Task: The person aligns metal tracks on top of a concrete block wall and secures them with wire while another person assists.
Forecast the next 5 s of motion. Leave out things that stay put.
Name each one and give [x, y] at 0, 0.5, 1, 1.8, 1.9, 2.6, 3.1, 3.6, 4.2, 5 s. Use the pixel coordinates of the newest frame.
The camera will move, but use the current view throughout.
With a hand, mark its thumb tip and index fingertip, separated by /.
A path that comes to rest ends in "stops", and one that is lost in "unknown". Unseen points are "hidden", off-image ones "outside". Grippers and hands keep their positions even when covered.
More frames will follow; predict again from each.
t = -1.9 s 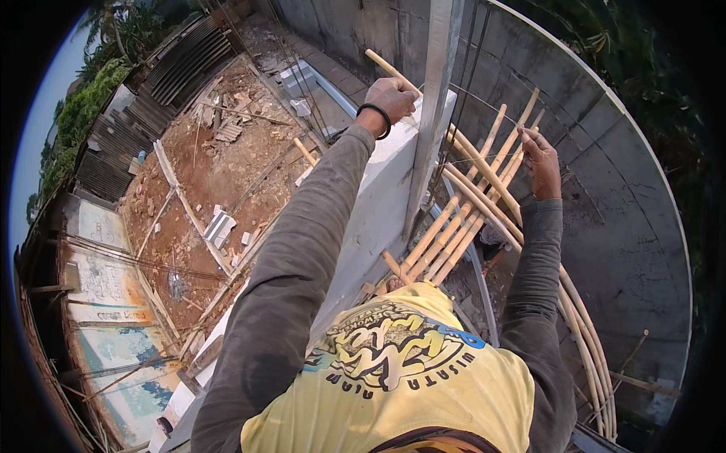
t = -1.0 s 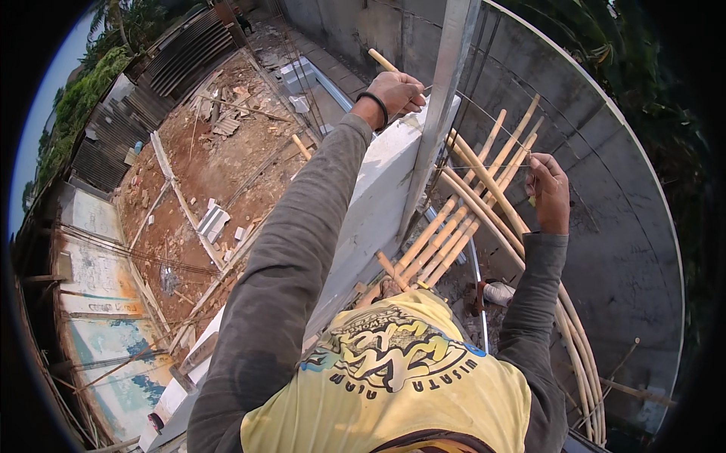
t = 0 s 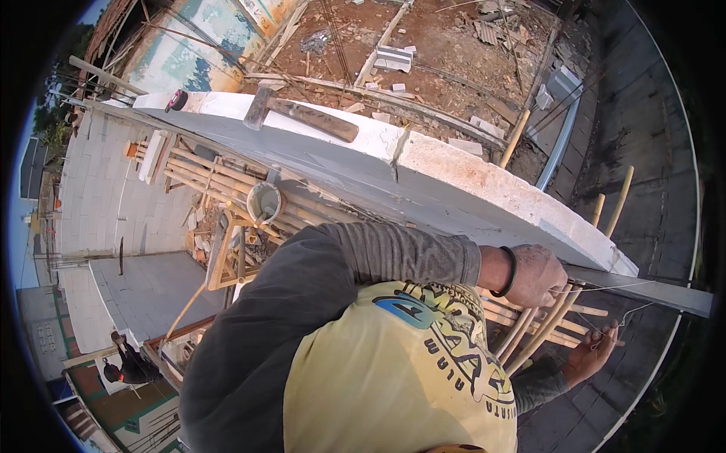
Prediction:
thin white string: [618, 287] [573, 130] [580, 106] [630, 239] [639, 250] [649, 310] [660, 303] [656, 308] [643, 309] [655, 311]
left hand: [542, 300]/[542, 290] [416, 37]/[405, 34] [414, 22]/[410, 5] [528, 134]/[519, 124] [510, 132]/[503, 121] [636, 275]/[639, 271] [661, 257]/[657, 254] [659, 280]/[656, 277] [653, 279]/[651, 278] [663, 277]/[659, 275]
right hand: [613, 334]/[616, 322] [612, 310]/[614, 295] [617, 299]/[618, 285] [627, 336]/[629, 324] [627, 343]/[628, 331] [637, 345]/[637, 333] [644, 340]/[644, 331] [633, 332]/[637, 322] [619, 325]/[625, 315] [629, 340]/[633, 328]

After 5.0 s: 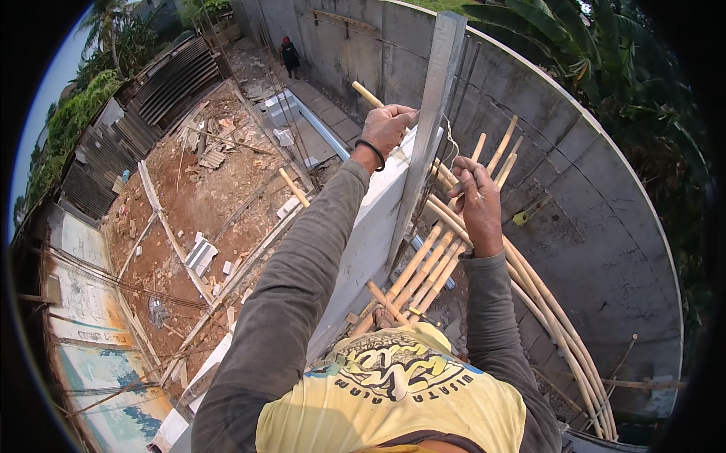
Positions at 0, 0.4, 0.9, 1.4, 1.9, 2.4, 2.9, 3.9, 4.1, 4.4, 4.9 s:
thin white string: [448, 127] [460, 114] [452, 125] [432, 118] [412, 116] [394, 105] [425, 109] [419, 97] [411, 96] [411, 94] [416, 93]
left hand: [417, 112]/[416, 116] [415, 107]/[417, 113] [420, 113]/[420, 116] [425, 132]/[420, 116] [410, 121]/[413, 124] [421, 122]/[421, 112] [412, 104]/[410, 102] [424, 121]/[418, 108] [425, 127]/[420, 104] [422, 129]/[420, 100] [418, 131]/[420, 103]
right hand: [466, 170]/[458, 160] [484, 167]/[475, 157] [468, 182]/[461, 173] [431, 148]/[424, 139] [404, 108]/[406, 108] [414, 122]/[407, 121] [398, 52]/[395, 55] [401, 45]/[395, 45] [401, 46]/[396, 46] [400, 36]/[397, 35] [442, 14]/[437, 14]

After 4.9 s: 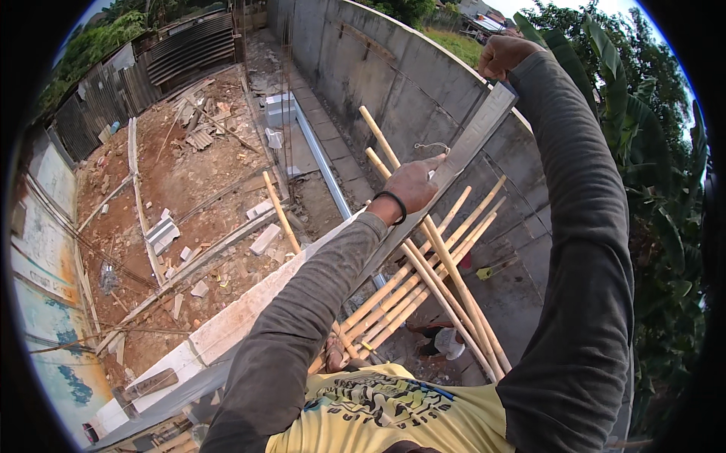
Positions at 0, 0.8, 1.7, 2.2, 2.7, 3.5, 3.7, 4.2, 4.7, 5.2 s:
thin white string: [439, 145] [441, 167] [446, 149] [452, 171] [441, 162] [449, 162] [449, 167] [453, 173] [448, 170] [456, 168]
left hand: [431, 184]/[439, 155] [429, 183]/[434, 160] [440, 165]/[435, 166] [440, 169]/[438, 165] [431, 165]/[431, 165] [432, 166]/[442, 157] [431, 169]/[443, 164] [429, 153]/[432, 153] [433, 166]/[434, 165] [438, 167]/[438, 163]
right hand: [489, 74]/[483, 72] [475, 144]/[453, 140] [470, 138]/[461, 133] [483, 150]/[475, 145] [490, 156]/[482, 153] [483, 158]/[476, 153] [484, 159]/[477, 156] [498, 166]/[488, 158] [499, 159]/[496, 152] [485, 145]/[485, 146]

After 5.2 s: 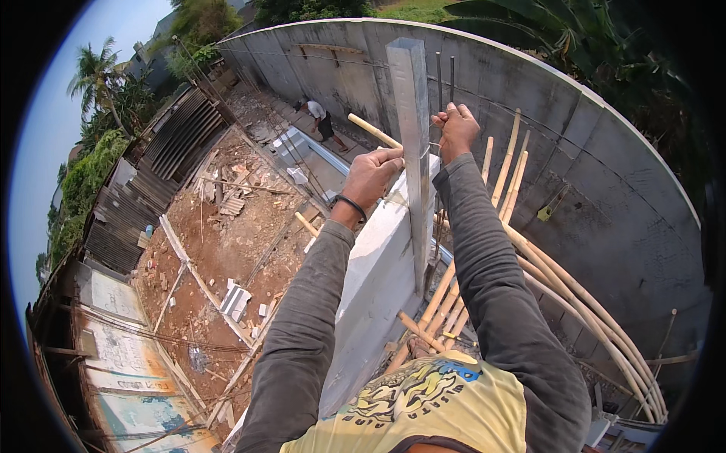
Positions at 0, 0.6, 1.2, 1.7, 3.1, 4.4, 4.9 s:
right hand: [452, 105]/[456, 103] [449, 97]/[449, 91] [451, 102]/[443, 91] [447, 100]/[436, 97] [432, 100]/[437, 101] [435, 104]/[431, 101] [439, 106]/[434, 101]

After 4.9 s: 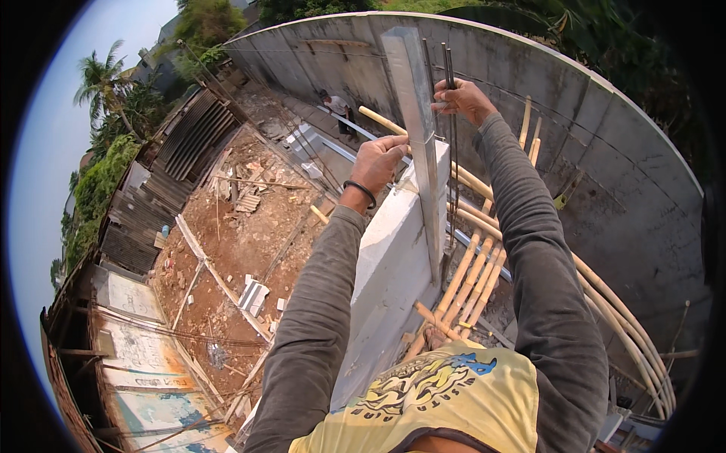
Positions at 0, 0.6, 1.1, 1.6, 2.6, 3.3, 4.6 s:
right hand: [443, 93]/[439, 89] [455, 101]/[441, 89] [440, 98]/[447, 89] [443, 99]/[448, 95] [453, 104]/[459, 100] [459, 98]/[464, 83] [454, 101]/[456, 98]

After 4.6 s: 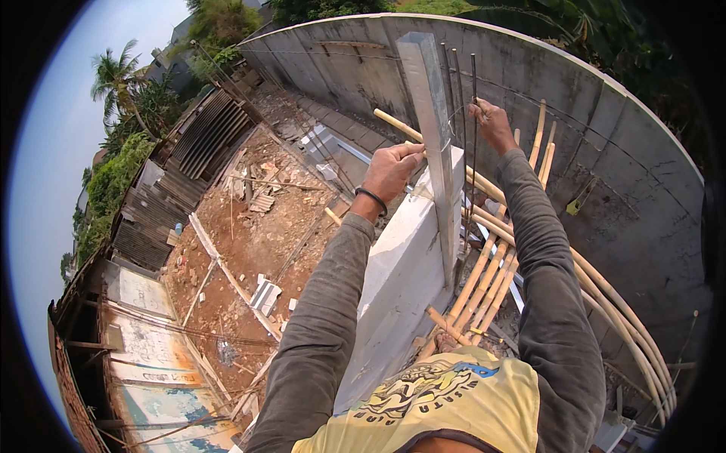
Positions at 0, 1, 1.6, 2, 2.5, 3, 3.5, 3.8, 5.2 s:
thin white string: [444, 145] [440, 152] [428, 133] [428, 132] [393, 166] [330, 261] [292, 340] [261, 388] [213, 451]
left hand: [419, 157]/[423, 152] [419, 156]/[424, 148] [404, 154]/[405, 142] [404, 152]/[406, 141] [350, 199]/[350, 201] [264, 353]/[264, 349] [233, 415]/[230, 409] [230, 430]/[228, 424] outside/[207, 451]
right hand: [470, 106]/[472, 103] [475, 95]/[473, 90] [464, 95]/[462, 91] [444, 98]/[455, 87] [506, 124]/[514, 116] [345, 267]/[333, 258] [297, 351]/[267, 353] [282, 381]/[263, 382] [225, 416]/[225, 405]

